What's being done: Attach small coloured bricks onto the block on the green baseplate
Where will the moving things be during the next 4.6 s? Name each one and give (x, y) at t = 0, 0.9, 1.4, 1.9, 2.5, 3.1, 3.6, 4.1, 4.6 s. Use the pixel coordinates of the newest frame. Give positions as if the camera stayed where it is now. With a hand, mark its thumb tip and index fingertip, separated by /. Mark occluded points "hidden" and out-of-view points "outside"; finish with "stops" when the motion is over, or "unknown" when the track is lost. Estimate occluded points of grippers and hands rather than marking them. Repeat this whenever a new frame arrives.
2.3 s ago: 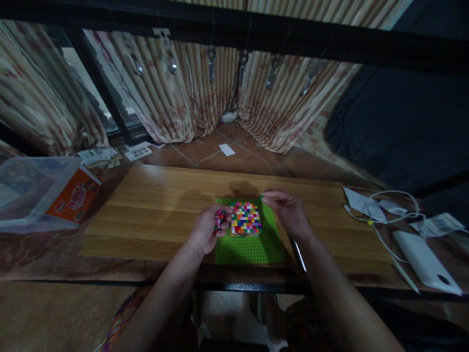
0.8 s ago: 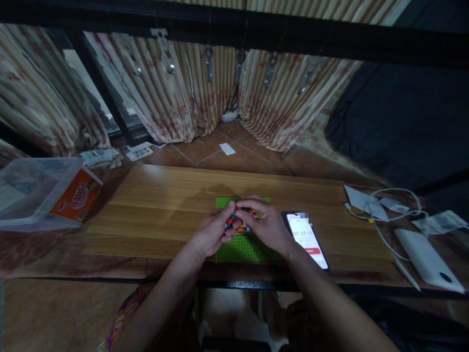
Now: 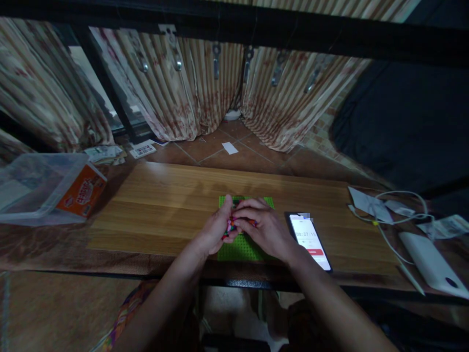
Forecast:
handful of small coloured bricks: (231, 225) (223, 219) (224, 221) (229, 221) hidden hidden (222, 215) (218, 215) (226, 220)
small green brick: hidden hidden hidden hidden hidden (247, 213) (267, 197) (258, 201) (256, 203)
left hand: (230, 195)/(239, 222) (233, 208)/(237, 210) (233, 211)/(238, 209) (240, 204)/(239, 212) (246, 204)/(241, 219) (247, 209)/(243, 218) (229, 204)/(231, 208) (223, 206)/(225, 202) (236, 201)/(237, 206)
right hand: (236, 222)/(230, 220) (260, 201)/(256, 201) (255, 203)/(254, 201) (259, 203)/(256, 199) (243, 214)/(238, 210) (246, 217)/(243, 211) (267, 199)/(264, 198) (259, 202)/(257, 202) (258, 203)/(256, 200)

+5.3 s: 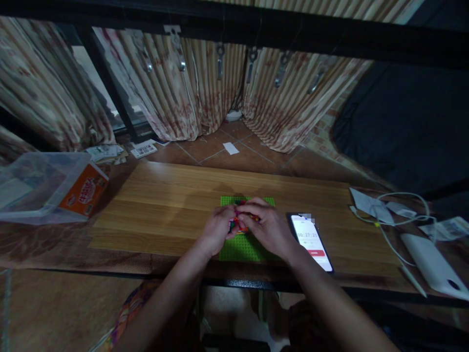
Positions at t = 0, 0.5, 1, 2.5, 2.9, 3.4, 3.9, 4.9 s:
handful of small coloured bricks: (233, 224) (234, 225) hidden (224, 220) (226, 220) hidden hidden hidden
small orange brick: hidden hidden hidden hidden (232, 212) (237, 210) (239, 205) hidden
left hand: (238, 215)/(241, 220) (237, 216)/(240, 219) (227, 211)/(234, 206) (226, 205)/(229, 211) (232, 208)/(230, 216) (241, 209)/(238, 219) (230, 205)/(234, 204) (231, 205)/(237, 208)
right hand: (242, 215)/(233, 213) (247, 214)/(244, 216) (239, 205)/(234, 204) (231, 216)/(223, 212) (234, 214)/(229, 213) (239, 211)/(235, 210) (244, 204)/(238, 205) (241, 205)/(236, 208)

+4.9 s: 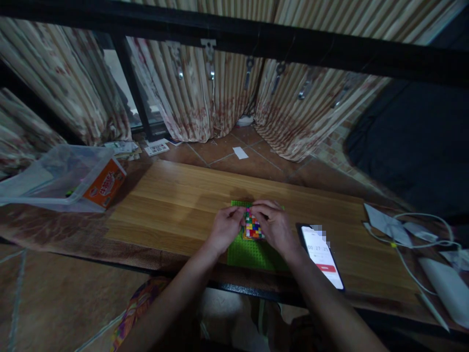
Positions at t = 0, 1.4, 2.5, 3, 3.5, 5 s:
handful of small coloured bricks: hidden (227, 220) (235, 222) (235, 223) (235, 223) (240, 229)
left hand: (243, 209)/(249, 213) (227, 208)/(234, 202) (237, 212)/(244, 208) (238, 212)/(244, 208) (233, 207)/(244, 208) (255, 216)/(252, 222)
right hand: (254, 210)/(248, 213) (265, 204)/(265, 202) (256, 211)/(250, 212) (260, 203)/(259, 201) (253, 205)/(251, 209) (255, 216)/(250, 218)

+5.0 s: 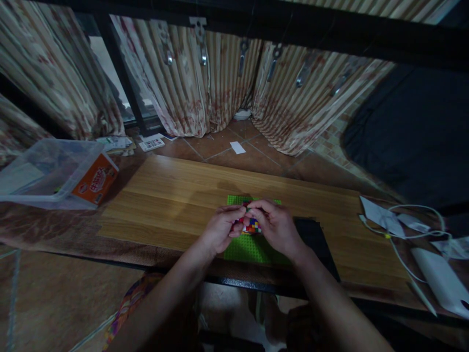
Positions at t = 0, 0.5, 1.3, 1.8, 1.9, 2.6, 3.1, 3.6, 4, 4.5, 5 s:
handful of small coloured bricks: (236, 224) (230, 216) (231, 216) (232, 217) (232, 217) (240, 222) (237, 220) (235, 218) (233, 216) (230, 216) (228, 216)
left hand: (251, 211)/(248, 217) (239, 204)/(242, 209) (240, 203)/(242, 209) (240, 204)/(242, 209) (241, 204)/(243, 210) (252, 210)/(249, 216) (254, 210)/(250, 215) (249, 205)/(250, 211) (240, 202)/(244, 207) (241, 204)/(245, 208) (232, 201)/(239, 200)
right hand: (251, 210)/(247, 213) (268, 203)/(260, 200) (255, 206)/(253, 203) (254, 205)/(252, 202) (253, 205)/(252, 202) (251, 212)/(245, 205) (251, 214)/(247, 210) (260, 207)/(257, 206) (258, 206)/(257, 205) (256, 207)/(259, 204) (260, 203)/(262, 194)

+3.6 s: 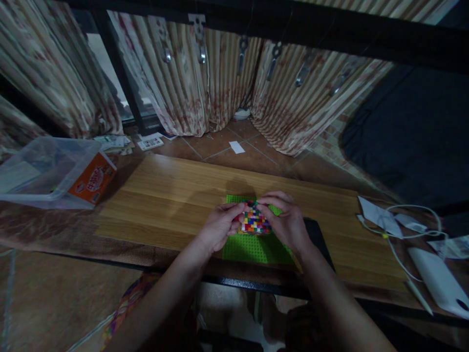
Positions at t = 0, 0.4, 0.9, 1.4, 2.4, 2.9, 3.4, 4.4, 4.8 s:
left hand: (248, 205)/(249, 211) (239, 202)/(243, 207) (240, 204)/(244, 208) (231, 201)/(238, 200) (230, 202)/(236, 200) (232, 204)/(238, 205) (231, 205)/(237, 205) (229, 197)/(243, 200) (232, 197)/(248, 201)
right hand: (259, 207)/(256, 205) (257, 206)/(256, 205) (255, 207)/(258, 203) (259, 202)/(262, 194) (262, 204)/(257, 203) (261, 206)/(255, 206) (266, 202)/(264, 200) (262, 202)/(256, 198) (248, 214)/(240, 211)

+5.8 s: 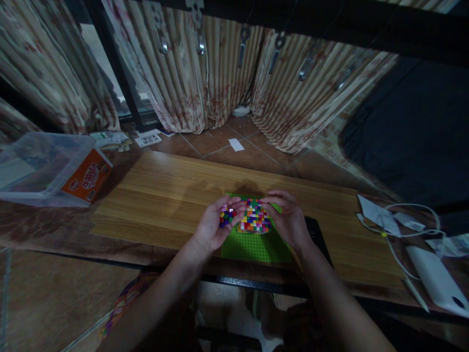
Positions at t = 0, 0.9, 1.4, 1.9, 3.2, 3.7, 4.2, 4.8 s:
small green brick: hidden hidden hidden hidden hidden hidden (236, 218) (269, 200)
left hand: (229, 197)/(238, 200) (229, 198)/(238, 200) (227, 193)/(243, 198) (230, 193)/(249, 198) (225, 194)/(234, 197) (223, 191)/(240, 196) (223, 190)/(247, 195) (227, 194)/(243, 198)
right hand: (264, 204)/(260, 204) (259, 205)/(260, 195) (265, 203)/(267, 193) (253, 211)/(247, 210) (263, 200)/(263, 198) (263, 201)/(261, 199) (243, 225)/(234, 220) (271, 205)/(268, 203)

